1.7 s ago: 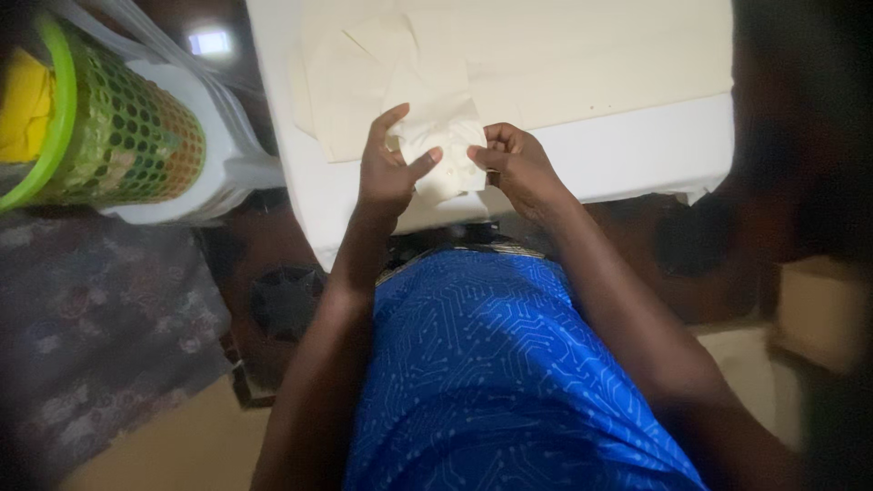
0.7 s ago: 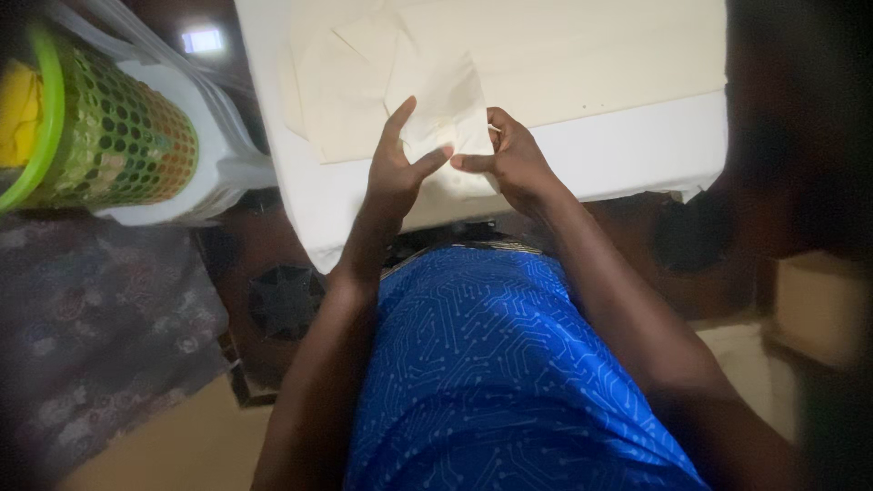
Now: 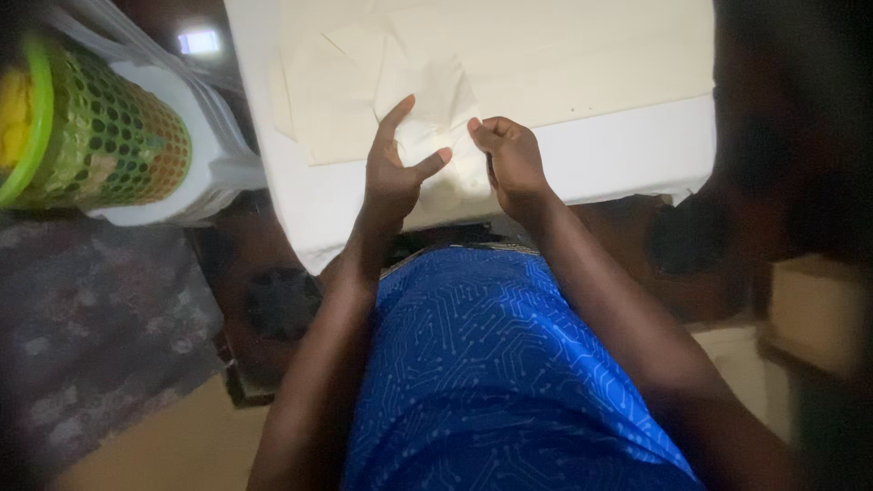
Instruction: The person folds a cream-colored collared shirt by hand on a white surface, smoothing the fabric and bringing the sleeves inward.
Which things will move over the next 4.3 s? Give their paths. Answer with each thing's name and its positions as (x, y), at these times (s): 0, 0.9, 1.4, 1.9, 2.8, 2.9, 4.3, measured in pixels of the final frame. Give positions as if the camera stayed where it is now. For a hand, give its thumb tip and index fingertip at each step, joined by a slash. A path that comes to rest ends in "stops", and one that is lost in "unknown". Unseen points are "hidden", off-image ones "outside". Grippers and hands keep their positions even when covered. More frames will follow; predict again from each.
cream collared shirt: (494, 61) (477, 61) (479, 63) (466, 33) outside (468, 9) (471, 22)
left hand: (449, 154)/(412, 99) (422, 136)/(389, 107) (436, 140)/(400, 108) (426, 146)/(387, 105) (375, 113)/(362, 108) (361, 112)/(354, 116) (394, 99)/(398, 102)
right hand: (473, 120)/(470, 139) (448, 172)/(449, 153) (464, 142)/(456, 153) (430, 168)/(447, 141) (442, 160)/(407, 122) (446, 125)/(424, 105) (428, 114)/(443, 131)

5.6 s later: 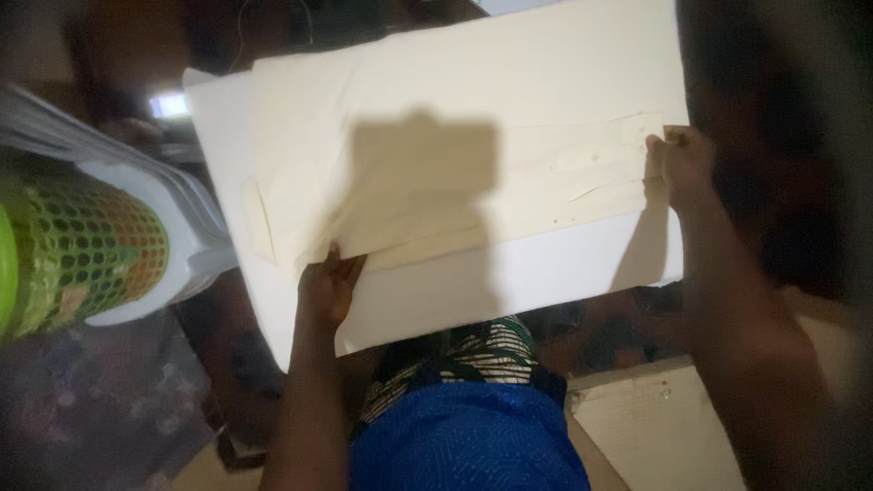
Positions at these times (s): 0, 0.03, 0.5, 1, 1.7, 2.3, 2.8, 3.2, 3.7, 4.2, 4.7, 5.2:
cream collared shirt: (471, 136) (472, 136) (471, 134) (473, 144) (492, 138) (474, 150) (453, 163) (448, 162) (435, 163) (433, 170) (434, 165) (437, 152)
left hand: (331, 243)/(351, 248) (330, 245)/(350, 250) (325, 258)/(331, 275) (435, 224)/(430, 182) (337, 222)/(339, 181) (436, 227)/(406, 172) (447, 212)/(421, 157) (443, 208)/(417, 156) (435, 202)/(409, 150) (442, 205)/(412, 149) (445, 206)/(409, 149) (367, 229)/(344, 182)
right hand: (649, 140)/(662, 130) (649, 140)/(662, 130) (662, 133)/(674, 123) (442, 216)/(446, 166) (437, 214)/(454, 154) (478, 195)/(494, 140) (437, 216)/(451, 161) (443, 204)/(463, 151) (471, 193)/(506, 140) (543, 178)/(593, 132) (557, 173)/(600, 117) (559, 165)/(605, 109)

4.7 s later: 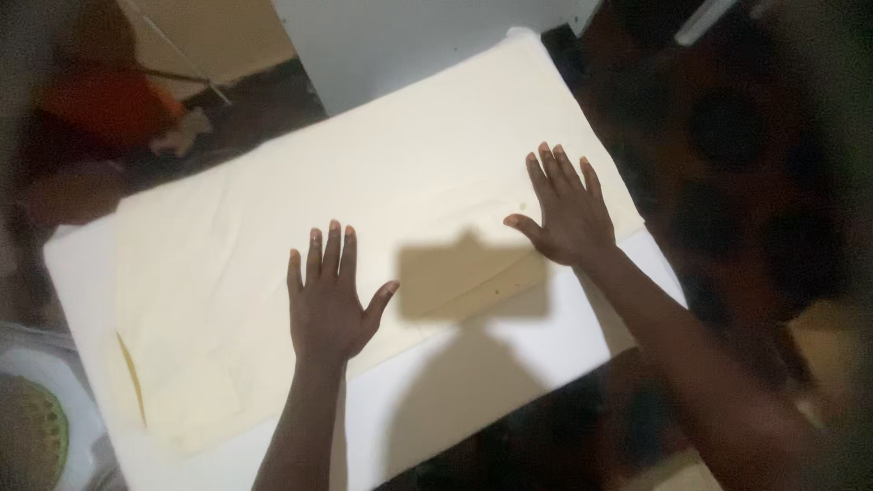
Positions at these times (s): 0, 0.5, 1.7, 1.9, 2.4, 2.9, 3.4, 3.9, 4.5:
cream collared shirt: (375, 239) (375, 226) (377, 216) (379, 220) (345, 243) (336, 240) (374, 222) (377, 218) (386, 218)
left hand: (394, 281)/(344, 228) (312, 325)/(278, 278) (317, 326)/(266, 272) (317, 329)/(268, 271) (311, 352)/(257, 290) (297, 363)/(227, 310) (387, 282)/(344, 229) (407, 283)/(354, 227) (411, 284)/(363, 226)
right hand: (507, 219)/(536, 156) (506, 211)/(538, 148) (461, 283)/(484, 206) (345, 324)/(359, 239) (365, 286)/(373, 204) (354, 290)/(365, 206) (391, 258)/(390, 197) (538, 224)/(565, 156) (442, 208)/(431, 141)

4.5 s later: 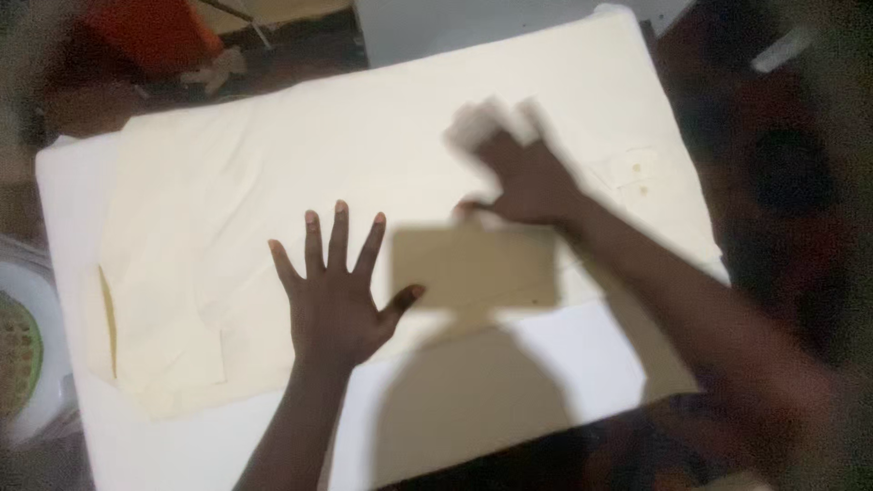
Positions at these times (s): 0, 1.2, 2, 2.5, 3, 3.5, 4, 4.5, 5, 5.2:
cream collared shirt: (402, 211) (391, 227) (394, 231) (422, 223) (427, 245) (410, 242) (426, 242) (431, 233) (409, 240) (405, 242)
left hand: (422, 289)/(376, 217) (167, 166)/(129, 174) (267, 192)/(259, 166) (244, 170)/(200, 121) (343, 232)/(316, 171) (342, 226)/(314, 166) (339, 217)/(310, 158) (331, 228)/(300, 166) (214, 211)/(176, 171) (120, 193)/(108, 188)
right hand: (465, 207)/(462, 131) (328, 231)/(342, 156) (330, 238)/(348, 165) (339, 242)/(360, 170) (337, 231)/(355, 167) (597, 68)/(644, 22) (466, 172)/(479, 109) (392, 195)/(417, 132) (458, 116)/(481, 60) (487, 90)/(507, 56)

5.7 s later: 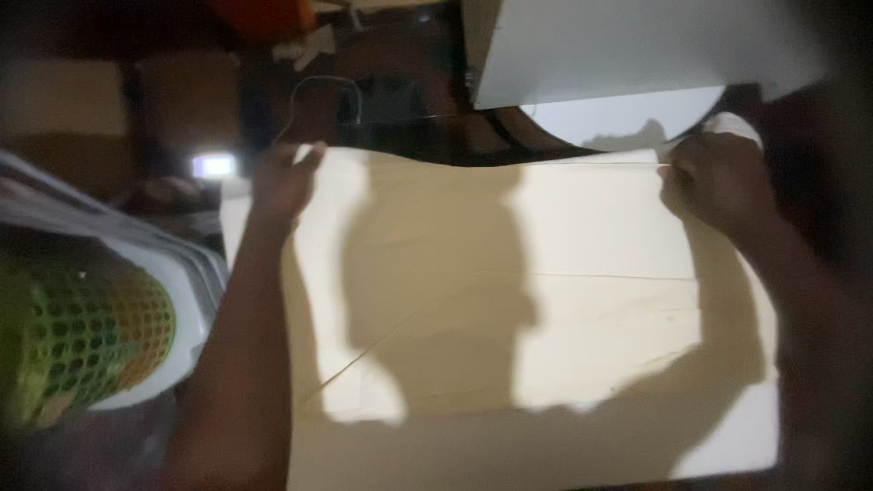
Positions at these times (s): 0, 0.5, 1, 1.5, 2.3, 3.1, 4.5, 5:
cream collared shirt: (525, 284) (525, 327) (538, 350) (533, 398) (528, 364) (531, 344) (507, 338) (504, 338)
left hand: (322, 145)/(310, 156) (324, 342)/(318, 325) (342, 283)/(306, 278) (361, 392)/(368, 378) (388, 429)/(414, 407) (400, 455)/(376, 464) (294, 282)/(292, 284) (268, 266)/(264, 258)
right hand: (666, 169)/(671, 165) (736, 303)/(731, 298) (623, 378)/(614, 360) (564, 397)/(565, 370) (424, 367)/(435, 342) (557, 403)/(559, 389) (687, 276)/(708, 274) (700, 269)/(727, 255)

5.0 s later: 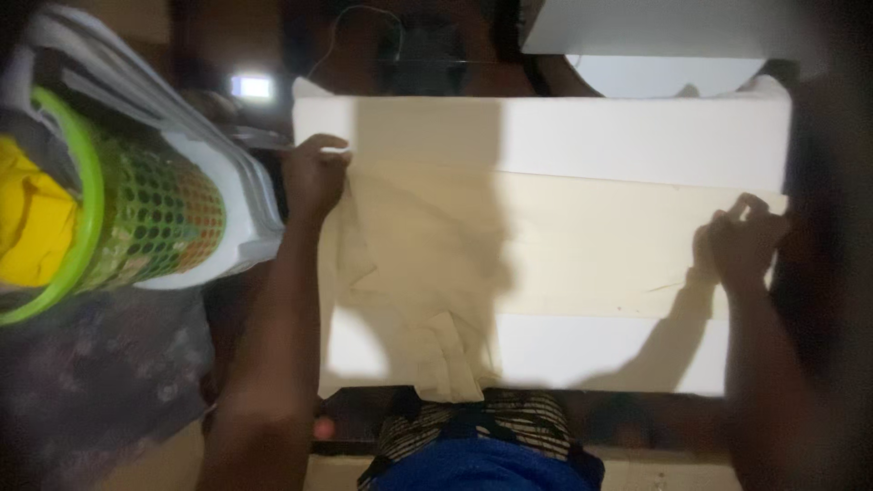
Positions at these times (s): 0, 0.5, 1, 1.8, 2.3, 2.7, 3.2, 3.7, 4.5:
cream collared shirt: (546, 248) (544, 240) (527, 247) (502, 229) (549, 237) (544, 258) (548, 248) (563, 255) (568, 263)
left hand: (347, 154)/(343, 147) (361, 149)/(354, 146) (343, 263)/(309, 285) (385, 274)/(383, 273) (522, 341)/(524, 329) (596, 361)/(594, 349) (575, 322)/(571, 331) (624, 341)/(621, 342) (649, 355)/(644, 352)
right hand: (725, 212)/(753, 201) (725, 199)/(752, 194) (466, 174)/(468, 160) (399, 151)/(400, 132) (543, 149)/(529, 152) (642, 184)/(611, 188) (632, 176)/(613, 187) (676, 190)/(657, 198) (703, 188)/(676, 195)

